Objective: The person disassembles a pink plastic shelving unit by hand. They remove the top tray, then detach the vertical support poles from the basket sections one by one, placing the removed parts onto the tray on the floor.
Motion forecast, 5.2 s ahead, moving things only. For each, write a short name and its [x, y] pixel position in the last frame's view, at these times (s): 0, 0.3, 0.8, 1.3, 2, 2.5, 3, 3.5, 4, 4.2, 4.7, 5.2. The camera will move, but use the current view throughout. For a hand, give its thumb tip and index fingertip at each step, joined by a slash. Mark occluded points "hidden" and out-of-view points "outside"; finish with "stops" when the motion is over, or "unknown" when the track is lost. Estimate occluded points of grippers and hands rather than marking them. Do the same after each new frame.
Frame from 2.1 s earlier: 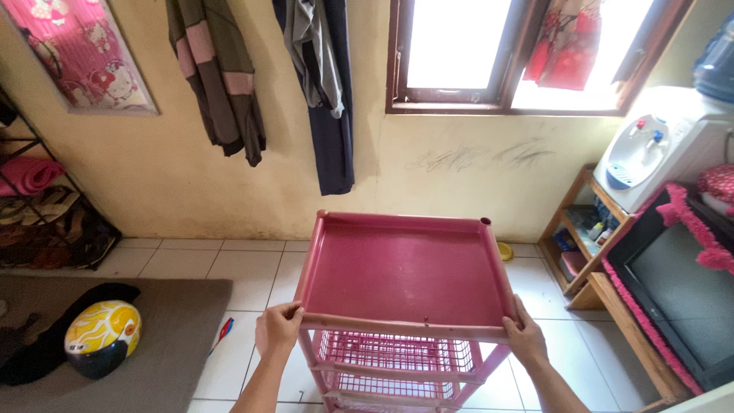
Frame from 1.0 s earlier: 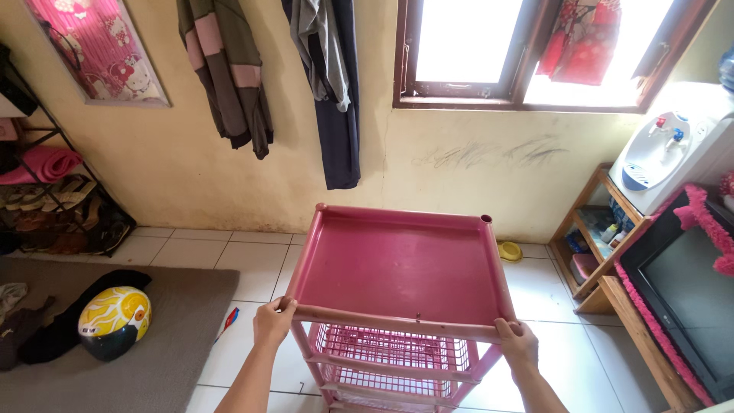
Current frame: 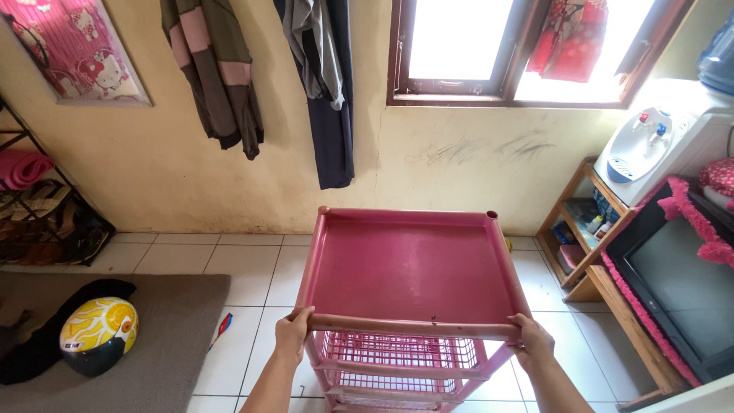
pink plastic tray: [411, 270] [411, 269] [415, 265] [416, 271] [448, 287] [472, 291] [473, 299] [465, 287] [454, 267] [457, 266] [452, 270] [450, 267]
pink plastic basket rack: [397, 367] [397, 367] [397, 367] [397, 367] [430, 391] [400, 381] [405, 390] [407, 382] [424, 387] [422, 389] [412, 389] [402, 390]
pink plastic pole: [498, 360] [498, 360] [498, 360] [498, 360] [535, 363] hidden hidden hidden hidden hidden hidden hidden
pink plastic pole: [312, 350] [312, 350] [312, 350] [312, 350] outside outside outside outside [500, 403] [496, 405] [499, 396] [505, 394]
left hand: [311, 304]/[305, 309] [312, 303]/[309, 310] [318, 304]/[313, 306] [317, 314]/[312, 313] [368, 349]/[374, 358] [444, 393]/[430, 378] [376, 293]/[344, 271] [381, 297]/[355, 279] [384, 322]/[375, 324] [381, 331]/[378, 322] [375, 344]/[371, 330] [376, 341]/[372, 327]
right hand: [512, 314]/[516, 321] [514, 315]/[520, 320] [529, 305]/[533, 311] [530, 312]/[532, 318] [541, 309]/[579, 328] [486, 343]/[532, 346] [468, 367]/[525, 380] [480, 379]/[523, 362] [522, 339]/[545, 325] [501, 332]/[516, 314] [375, 347]/[360, 315] [367, 342]/[352, 308]

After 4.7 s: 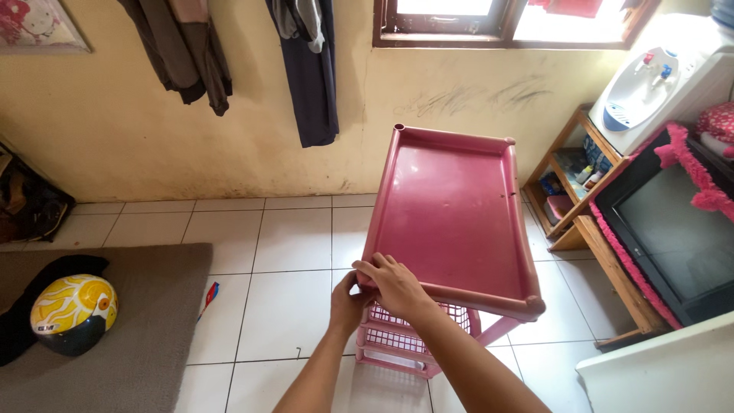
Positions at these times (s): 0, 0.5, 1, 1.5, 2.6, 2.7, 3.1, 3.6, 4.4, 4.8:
pink plastic tray: [450, 215] [447, 212] [445, 208] [444, 227] [443, 221] [444, 221] [446, 244] [450, 216] [460, 172] [532, 157]
pink plastic basket rack: [415, 329] [406, 331] [416, 318] [412, 331] [422, 319] [426, 317] [426, 337] [430, 317] stops
pink plastic pole: hidden hidden hidden hidden [541, 273] [548, 272] [542, 349] stops
pink plastic pole: [499, 329] [503, 327] [489, 333] [484, 354] [372, 334] [364, 334] [332, 321] [335, 306] stops
left hand: [373, 291]/[368, 278] [374, 288]/[369, 275] [372, 253]/[369, 266] [356, 265]/[353, 272] [368, 257]/[361, 263] [363, 254]/[355, 260] [348, 249]/[340, 249] [344, 234]/[329, 236] [327, 190]/[322, 190] [370, 187]/[357, 173]
right hand: [375, 293]/[358, 264] [367, 289]/[351, 257] [441, 238]/[467, 209] [505, 241]/[502, 257] [486, 248]/[473, 252] [521, 247]/[522, 254] [554, 286]/[556, 300] [568, 256]/[565, 266] [585, 225]/[580, 226] [654, 243]/[646, 242]

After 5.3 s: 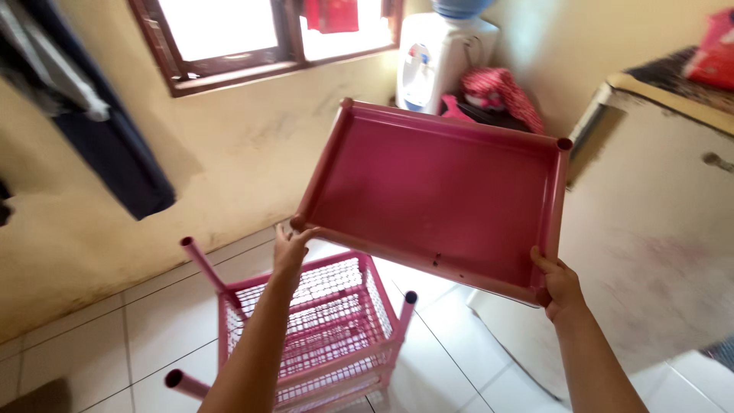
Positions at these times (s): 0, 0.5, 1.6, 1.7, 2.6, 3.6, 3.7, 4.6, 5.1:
pink plastic tray: [436, 195] [490, 214] [451, 207] [450, 215] [418, 266] [422, 288] [419, 286] [403, 277] [403, 277]
pink plastic basket rack: [312, 333] [305, 320] [260, 301] [263, 299] [208, 356] [208, 356] [208, 356] [208, 356] [259, 294]
pink plastic pole: [404, 321] [404, 321] [404, 321] [404, 321] [404, 321] [404, 321] [404, 321] [404, 321] [333, 223]
pink plastic pole: [193, 388] [180, 373] hidden hidden [299, 296] [299, 296] [299, 296] [230, 359] outside
left hand: [316, 232]/[286, 226] [408, 312]/[417, 306] [323, 243]/[327, 223] [324, 235]/[331, 217] [390, 286]/[386, 263] [381, 294]/[377, 274] [381, 293]/[377, 272] [361, 271]/[358, 262] [299, 320]/[303, 297]
right hand: [534, 247]/[539, 253] [569, 264]/[572, 275] [517, 243]/[524, 256] [513, 247]/[519, 259] [459, 280]/[466, 285] [462, 294]/[466, 297] [462, 292]/[470, 296] [377, 235]/[376, 226] [322, 237]/[326, 234]

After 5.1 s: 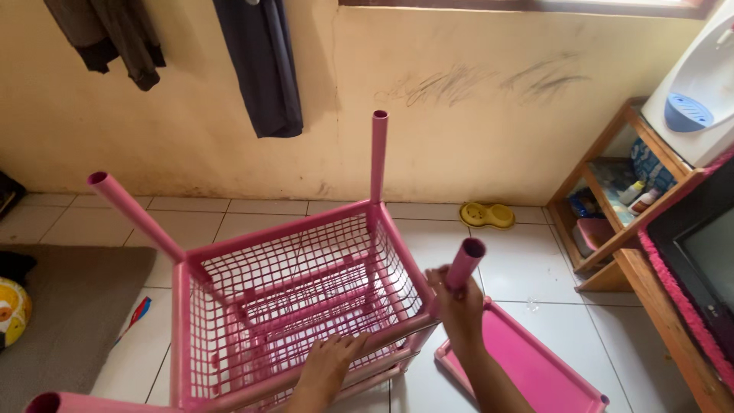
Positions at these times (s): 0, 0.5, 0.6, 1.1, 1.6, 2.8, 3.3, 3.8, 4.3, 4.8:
pink plastic basket rack: [304, 304] [302, 273] stops
pink plastic pole: [459, 273] [435, 267] [440, 264] [443, 264] [436, 259] [424, 259] [424, 262] [496, 215] [636, 382] outside
pink plastic pole: [97, 405] [114, 280] [115, 280] [110, 286] stops
left hand: [344, 359]/[365, 332] [316, 321]/[341, 304] [327, 323]/[349, 299] [392, 318]/[393, 311] [390, 316]/[392, 312] [387, 315]/[388, 310] [385, 315]/[385, 310] [377, 322]/[377, 305] [510, 412]/[521, 383] outside/[522, 391]
right hand: [430, 273]/[439, 270] [411, 261]/[413, 274] [415, 258]/[417, 273] [422, 263]/[423, 271] [414, 281]/[428, 286] [407, 270]/[413, 278] [402, 273]/[416, 290] [493, 227]/[490, 212] [590, 377]/[600, 378] outside

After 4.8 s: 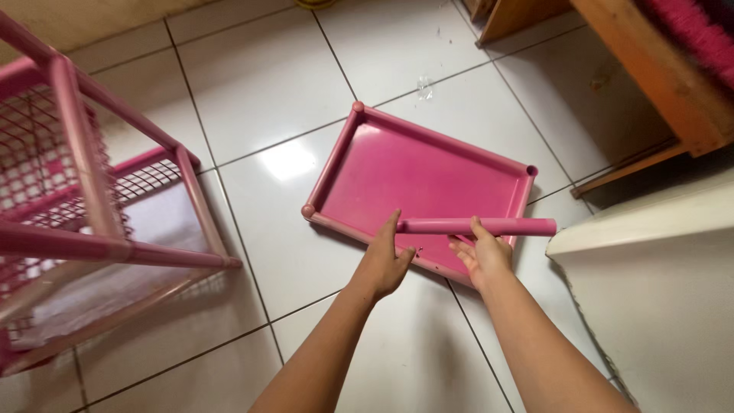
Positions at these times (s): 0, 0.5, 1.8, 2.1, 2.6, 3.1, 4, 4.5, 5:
pink plastic basket rack: [80, 206] [80, 206] [80, 206] [32, 129] outside outside outside outside outside
pink plastic pole: [476, 226] [113, 322] stops
right hand: [474, 217]/[475, 224] [468, 240]/[463, 245] unknown

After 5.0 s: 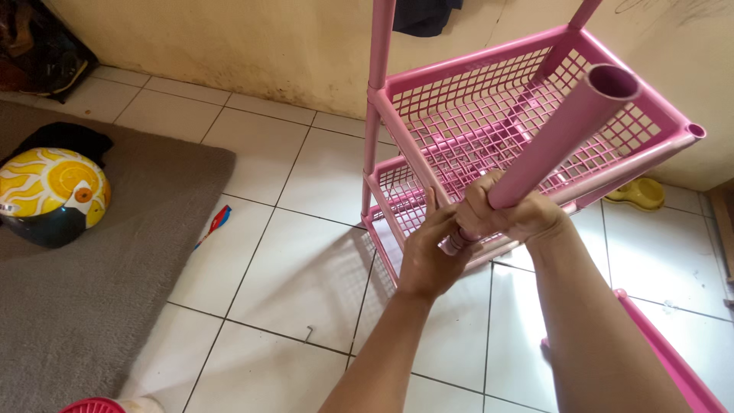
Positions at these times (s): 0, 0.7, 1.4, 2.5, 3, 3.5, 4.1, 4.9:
pink plastic basket rack: [505, 143] [504, 151] [489, 155] [551, 280] [551, 280] [551, 280] [551, 280] [521, 152]
pink plastic pole: [541, 155] [525, 155] [688, 163] outside [630, 401] stops
left hand: [479, 244]/[477, 214] [469, 241]/[468, 214] [454, 270]/[451, 232] outside/[621, 406] outside/[630, 389] [564, 232]/[572, 185] [432, 204]/[416, 180] [406, 180]/[348, 133]
right hand: [489, 220]/[499, 214] [454, 174]/[465, 206] [657, 214]/[666, 176] outside outside [731, 313]/outside [460, 254]/[487, 197] [554, 275]/[549, 246]

